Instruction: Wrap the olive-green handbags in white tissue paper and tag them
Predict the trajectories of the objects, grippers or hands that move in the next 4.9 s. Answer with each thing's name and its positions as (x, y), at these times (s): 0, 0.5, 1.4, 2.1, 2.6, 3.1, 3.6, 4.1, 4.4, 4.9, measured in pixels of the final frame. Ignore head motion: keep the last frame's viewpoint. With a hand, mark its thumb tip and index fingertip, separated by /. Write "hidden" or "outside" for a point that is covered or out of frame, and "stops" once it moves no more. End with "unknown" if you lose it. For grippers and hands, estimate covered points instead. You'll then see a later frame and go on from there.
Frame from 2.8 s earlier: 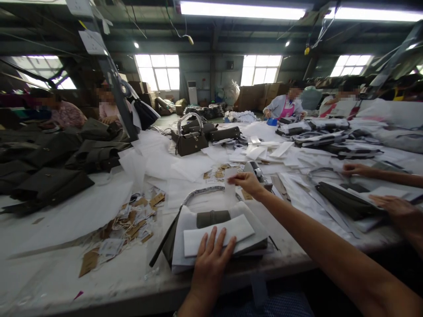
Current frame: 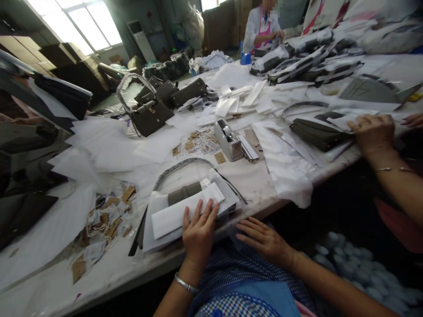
small white tissue strip: (235, 234) (232, 242) (216, 204) (213, 195) (213, 196) (214, 196) (212, 197) (211, 198) (212, 203) (207, 196)
piece of clear tape: hidden hidden hidden hidden hidden (239, 149) (242, 153) (213, 202) (209, 199) (191, 196)
right hand: (253, 238)/(237, 236) (239, 253)/(229, 249) (210, 200)/(211, 198) (228, 140)/(226, 138) unknown

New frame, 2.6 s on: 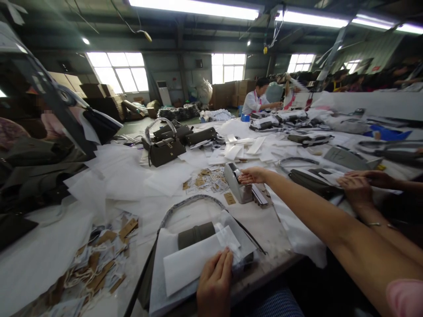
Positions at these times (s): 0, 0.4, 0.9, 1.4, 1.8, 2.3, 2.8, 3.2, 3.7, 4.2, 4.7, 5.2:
piece of clear tape: hidden (252, 193) (254, 196) (234, 249) (224, 244) (242, 239) (234, 243) (231, 244) (228, 246) (227, 247) (227, 245) (224, 237)
left hand: (221, 267)/(231, 251) (224, 268)/(231, 251) (222, 267)/(232, 252) (229, 266)/(232, 252) (229, 266)/(232, 253) (227, 270)/(232, 254) (222, 271)/(232, 254) (227, 270)/(232, 255) (229, 267)/(232, 254) (230, 270)/(234, 259) stops

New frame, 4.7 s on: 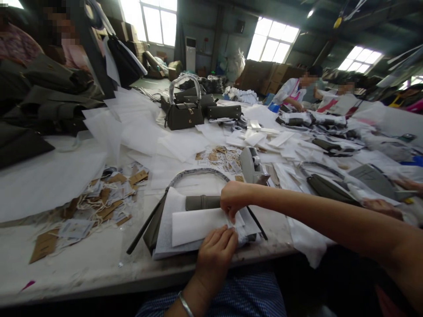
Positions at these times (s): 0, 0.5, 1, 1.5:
piece of clear tape: (231, 221) (228, 213) (226, 212) (224, 212)
right hand: (233, 224)/(230, 214) (226, 212)/(226, 201) (225, 218)/(219, 200) (222, 197)/(221, 198)

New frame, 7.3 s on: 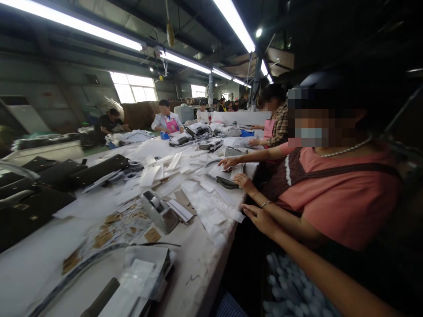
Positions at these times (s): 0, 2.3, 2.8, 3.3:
right hand: (246, 209)/(240, 205) (199, 303)/(195, 298) (197, 303)/(193, 302) (184, 277)/(182, 261)

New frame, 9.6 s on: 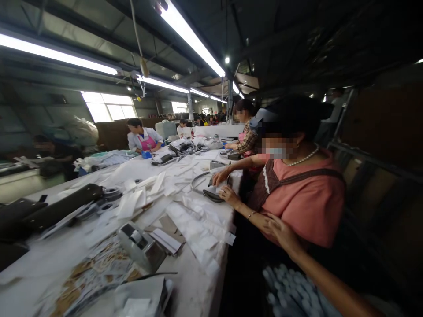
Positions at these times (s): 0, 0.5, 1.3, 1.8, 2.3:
small white tissue strip: hidden outside (136, 316) (138, 308) (150, 308)
piece of clear tape: hidden (157, 296) outside outside outside
right hand: (265, 221)/(262, 215) (159, 290)/(155, 281) outside outside outside

